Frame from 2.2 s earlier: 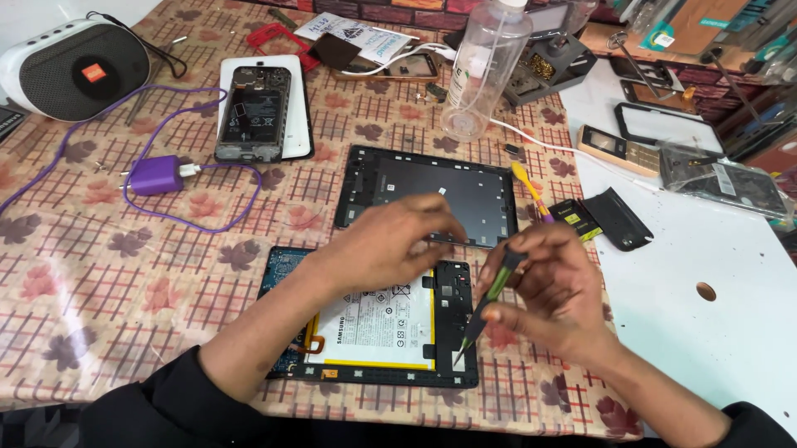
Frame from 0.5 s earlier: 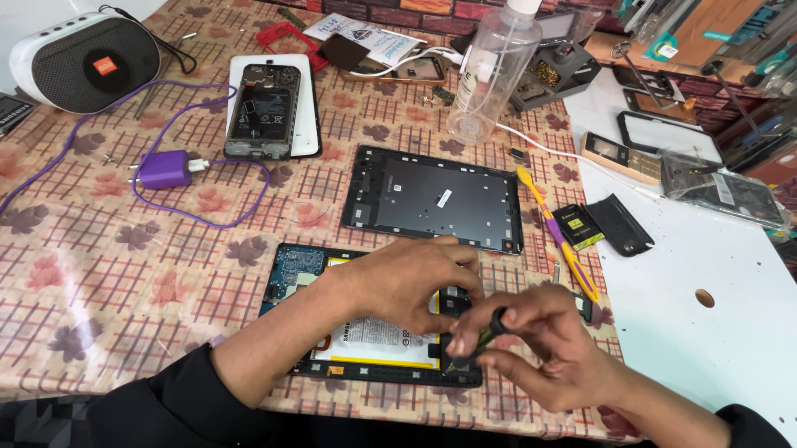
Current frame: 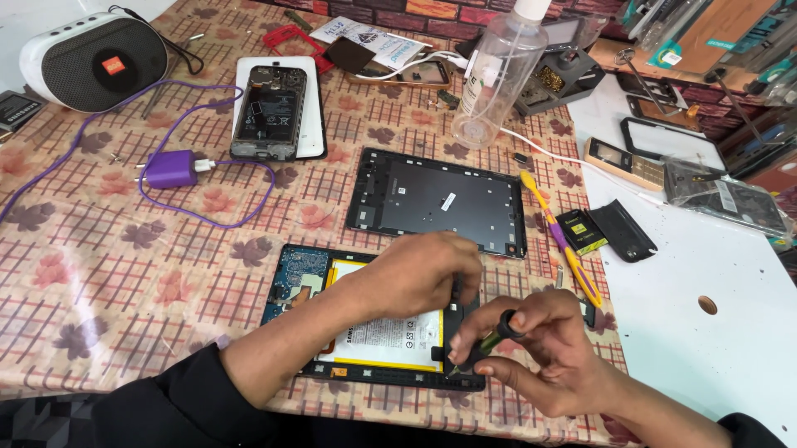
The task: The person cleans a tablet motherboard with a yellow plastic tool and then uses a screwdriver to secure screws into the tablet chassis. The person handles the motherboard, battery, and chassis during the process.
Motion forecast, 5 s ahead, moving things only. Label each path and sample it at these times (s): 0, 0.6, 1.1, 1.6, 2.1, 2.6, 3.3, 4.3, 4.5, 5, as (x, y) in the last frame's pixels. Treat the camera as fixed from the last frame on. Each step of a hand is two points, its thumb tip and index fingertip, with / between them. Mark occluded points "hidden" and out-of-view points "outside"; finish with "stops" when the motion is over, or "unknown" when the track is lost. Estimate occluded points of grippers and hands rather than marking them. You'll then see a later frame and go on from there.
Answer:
green and black screwdriver: (486, 342) (475, 331) (475, 334) (483, 344) (489, 345) (483, 338) (517, 304) (543, 255) (536, 254) (530, 256)
left hand: (443, 286)/(460, 296) (438, 252)/(458, 266) (442, 267)/(458, 278) (451, 331)/(467, 313) (457, 329)/(473, 311) (441, 352)/(459, 339) (439, 380)/(443, 369) (438, 395)/(440, 356) (424, 407)/(420, 366) (421, 405)/(419, 375)
right hand: (483, 366)/(510, 320) (471, 363)/(485, 293) (469, 366)/(495, 303) (486, 366)/(508, 320) (491, 365)/(515, 330) (489, 356)/(510, 310) (513, 326)/(554, 268) (548, 274)/(577, 202) (541, 273)/(567, 204) (531, 274)/(552, 209)

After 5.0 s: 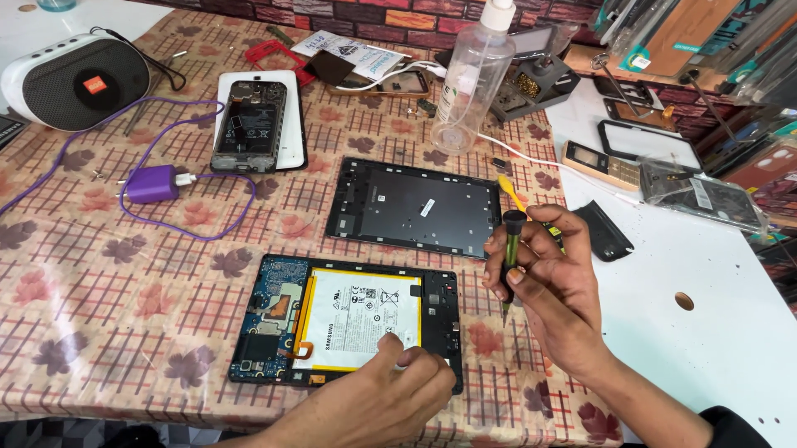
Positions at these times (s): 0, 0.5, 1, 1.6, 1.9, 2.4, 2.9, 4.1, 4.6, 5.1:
green and black screwdriver: (511, 259) (492, 270) (483, 273) (475, 267) (478, 266) (480, 260) (493, 352) (503, 400) (524, 417) (517, 355)
left hand: (410, 411)/(408, 381) (417, 393)/(413, 378) (414, 390)/(417, 371) (413, 387)/(412, 371) (397, 410)/(398, 388) (413, 392)/(411, 367) (420, 389)/(426, 355) (448, 366)/(431, 350) (479, 341)/(470, 334) (471, 336)/(462, 325)
right hand: (513, 277)/(531, 212) (497, 288)/(510, 218) (486, 286)/(500, 218) (471, 282)/(492, 218) (473, 279)/(496, 216) (472, 272)/(495, 210) (478, 340)/(473, 329) (422, 414)/(423, 408) (493, 378)/(498, 377) (460, 415)/(440, 413)

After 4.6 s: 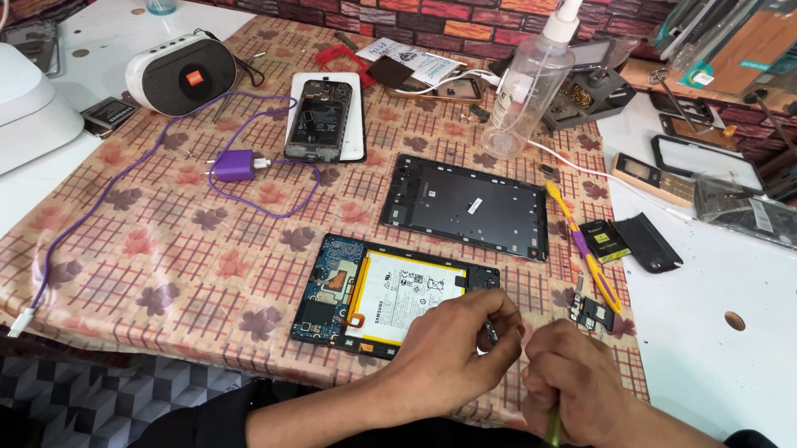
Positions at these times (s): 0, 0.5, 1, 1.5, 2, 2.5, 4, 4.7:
green and black screwdriver: (554, 423) (551, 359) (560, 361) (570, 363) (524, 314) (530, 304) (513, 328) (527, 309)
left hand: (516, 338)/(507, 332) (507, 334)/(499, 323) (506, 304)/(515, 312) (457, 351)/(462, 330) (452, 383)/(459, 370) (454, 378)/(467, 358) (455, 363)/(497, 306) (466, 344)/(496, 294)
right hand: (524, 382)/(530, 380) (489, 412)/(470, 407) (496, 425)/(487, 409) (499, 351)/(517, 321) (524, 311)/(513, 252) (528, 301)/(525, 239) (498, 358)/(535, 301) (510, 333)/(555, 277)

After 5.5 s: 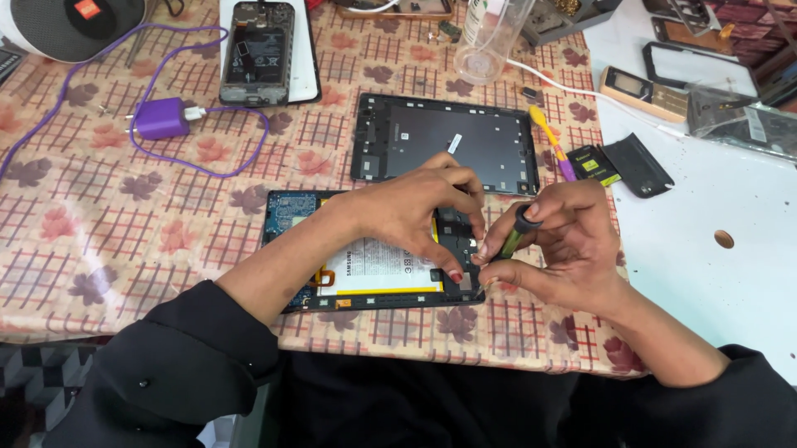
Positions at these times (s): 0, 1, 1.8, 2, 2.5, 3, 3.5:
green and black screwdriver: (509, 243) (511, 254) (503, 260) (499, 252) (502, 256) (496, 252) (497, 268)
left hand: (451, 283)/(474, 236) (446, 300)/(475, 240) (448, 292)/(470, 230) (449, 294)/(473, 234) (448, 288)/(473, 235) (452, 288)/(480, 230) (451, 276)/(475, 260)
right hand: (491, 270)/(535, 212) (487, 283)/(548, 224) (507, 287)/(525, 225) (502, 282)/(516, 221) (512, 269)/(515, 213) (498, 273)/(510, 222) (507, 278)/(517, 244)

